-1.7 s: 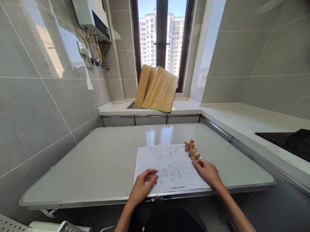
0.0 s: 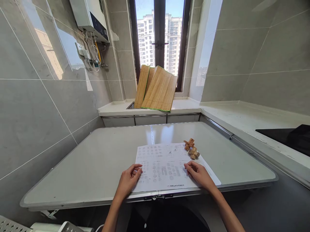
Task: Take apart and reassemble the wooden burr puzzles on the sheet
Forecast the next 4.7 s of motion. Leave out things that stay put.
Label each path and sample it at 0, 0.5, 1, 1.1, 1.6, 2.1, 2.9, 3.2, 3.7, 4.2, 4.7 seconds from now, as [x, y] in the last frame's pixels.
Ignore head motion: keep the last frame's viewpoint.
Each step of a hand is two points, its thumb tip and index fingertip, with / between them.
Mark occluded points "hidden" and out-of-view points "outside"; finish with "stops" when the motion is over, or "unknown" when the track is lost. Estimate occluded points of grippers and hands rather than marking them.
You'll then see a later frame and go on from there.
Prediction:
reddish wooden burr puzzle slat with C-shaped notch: [189, 144] [189, 144] [189, 144] [189, 144] [189, 144] [180, 152] [161, 171] [160, 174] [161, 175] [162, 173] [169, 169]
left hand: [142, 169]/[143, 168] [142, 169]/[143, 168] [142, 169]/[143, 168] [142, 169]/[143, 168] [141, 170]/[142, 169] [140, 170]/[142, 169] [157, 178]/[153, 161] [164, 188]/[160, 162] [164, 189]/[159, 162] [167, 187]/[160, 160] [168, 180]/[168, 154]
right hand: [184, 164]/[186, 171] [184, 165]/[186, 171] [184, 164]/[186, 172] [184, 165]/[186, 172] [187, 155]/[189, 160] unknown

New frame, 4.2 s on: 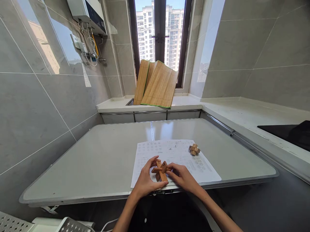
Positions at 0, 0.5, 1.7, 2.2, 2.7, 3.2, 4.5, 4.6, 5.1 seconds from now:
reddish wooden burr puzzle slat with C-shaped notch: [162, 169] [169, 165] [171, 159] [171, 156] [172, 157] [171, 158] [173, 165] [177, 165] [177, 165]
reddish notched wooden puzzle slat: hidden [166, 166] [165, 162] [148, 154] [146, 148] stops
reddish slotted wooden puzzle slat: hidden [167, 168] [167, 156] [169, 156] [169, 157] [169, 158] [168, 166] [166, 167] [156, 165]
left hand: [167, 184]/[160, 157] [167, 177]/[168, 150] [170, 172]/[171, 166] [150, 151]/[149, 148] [147, 146]/[146, 148] [168, 170]/[165, 144] [169, 180]/[169, 155] [166, 182]/[168, 155] [157, 178]/[157, 154]
right hand: [166, 172]/[164, 172] [174, 162]/[176, 171] [177, 158]/[175, 167] [179, 156]/[177, 164] [179, 156]/[177, 165] [178, 156]/[176, 165] [181, 161]/[185, 175] [182, 161]/[187, 176] [187, 161]/[191, 175]

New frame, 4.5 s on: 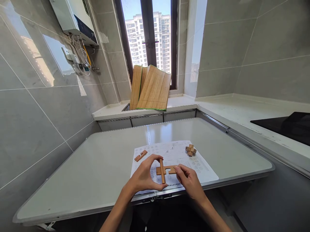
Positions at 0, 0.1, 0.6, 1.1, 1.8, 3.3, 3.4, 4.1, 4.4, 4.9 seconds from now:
reddish wooden burr puzzle slat with C-shaped notch: [167, 170] [170, 170] [170, 170] [163, 172] [155, 174] [140, 164] stops
reddish slotted wooden puzzle slat: [162, 171] [160, 172] [149, 171] [145, 169] [147, 170] [138, 160] stops
left hand: [164, 186]/[164, 160] [162, 188]/[162, 160] [152, 185]/[151, 159] [147, 182]/[149, 160] [147, 181]/[156, 163] [138, 175]/[134, 180] [138, 176]/[134, 181] stops
right hand: [176, 165]/[181, 178] [177, 165]/[182, 179] [181, 164]/[187, 179] [168, 165]/[174, 177] [161, 166]/[167, 177] [174, 165]/[177, 173] stops

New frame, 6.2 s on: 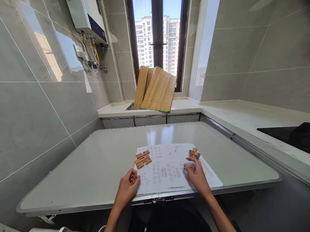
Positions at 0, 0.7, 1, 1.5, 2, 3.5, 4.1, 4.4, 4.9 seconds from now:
pale wooden burr puzzle block: [194, 154] [192, 152] [191, 152] [190, 152] [190, 153] [161, 166] [162, 170] [164, 171] [167, 174]
left hand: [141, 176]/[137, 180] [141, 176]/[137, 180] [141, 176]/[137, 180] [141, 176]/[137, 180] [141, 175]/[137, 180] [155, 161]/[160, 158] [165, 176]/[163, 161] [168, 179]/[163, 161] [173, 186]/[165, 162]
right hand: [185, 163]/[186, 160] [185, 163]/[188, 156] [184, 165]/[187, 154] [184, 163]/[187, 151] [186, 163]/[185, 154] [163, 170]/[163, 176] [165, 175]/[168, 185] [168, 176]/[165, 173] [171, 176]/[169, 176]

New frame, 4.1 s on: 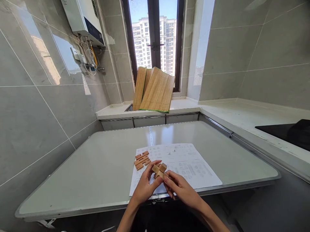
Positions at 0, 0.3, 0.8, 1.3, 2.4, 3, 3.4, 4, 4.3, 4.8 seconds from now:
pale wooden burr puzzle block: [160, 171] [162, 172] [165, 175] [165, 176] [164, 169] [166, 168] [166, 170] [164, 171] [161, 174] [151, 174]
pale notched wooden puzzle block: hidden hidden hidden [165, 177] [151, 173] hidden hidden hidden [147, 174] [146, 174]
pale notched wooden puzzle block: hidden hidden hidden hidden [160, 172] [161, 171] [160, 171] [146, 165] [138, 171] [141, 172]
left hand: [163, 177]/[161, 162] [166, 180]/[162, 162] [172, 187]/[164, 163] [171, 187]/[166, 170] [153, 179]/[152, 166] [162, 174]/[163, 173] [160, 174]/[162, 172] [148, 168]/[146, 168] [138, 175]/[136, 176] [141, 177]/[142, 169]
right hand: [164, 176]/[167, 186] [167, 177]/[164, 174] [169, 177]/[168, 176] [171, 177]/[167, 177] [169, 171]/[166, 169] [170, 172]/[167, 170] [169, 175]/[165, 174] [168, 176]/[166, 175] [165, 179]/[167, 181] [148, 178]/[153, 179]

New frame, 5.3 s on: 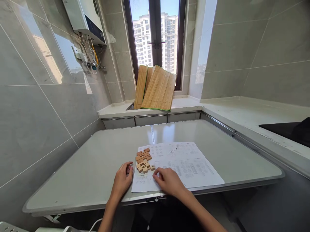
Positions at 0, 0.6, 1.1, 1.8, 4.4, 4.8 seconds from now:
left hand: [133, 167]/[134, 164] [134, 169]/[135, 168] [135, 170]/[136, 169] [134, 169]/[135, 169] [149, 155]/[146, 152] [151, 158]/[146, 155]
right hand: [155, 175]/[155, 178] [182, 167]/[182, 173] [182, 167]/[183, 173] [182, 168]/[183, 173] [184, 164]/[183, 170] [184, 164]/[182, 170]

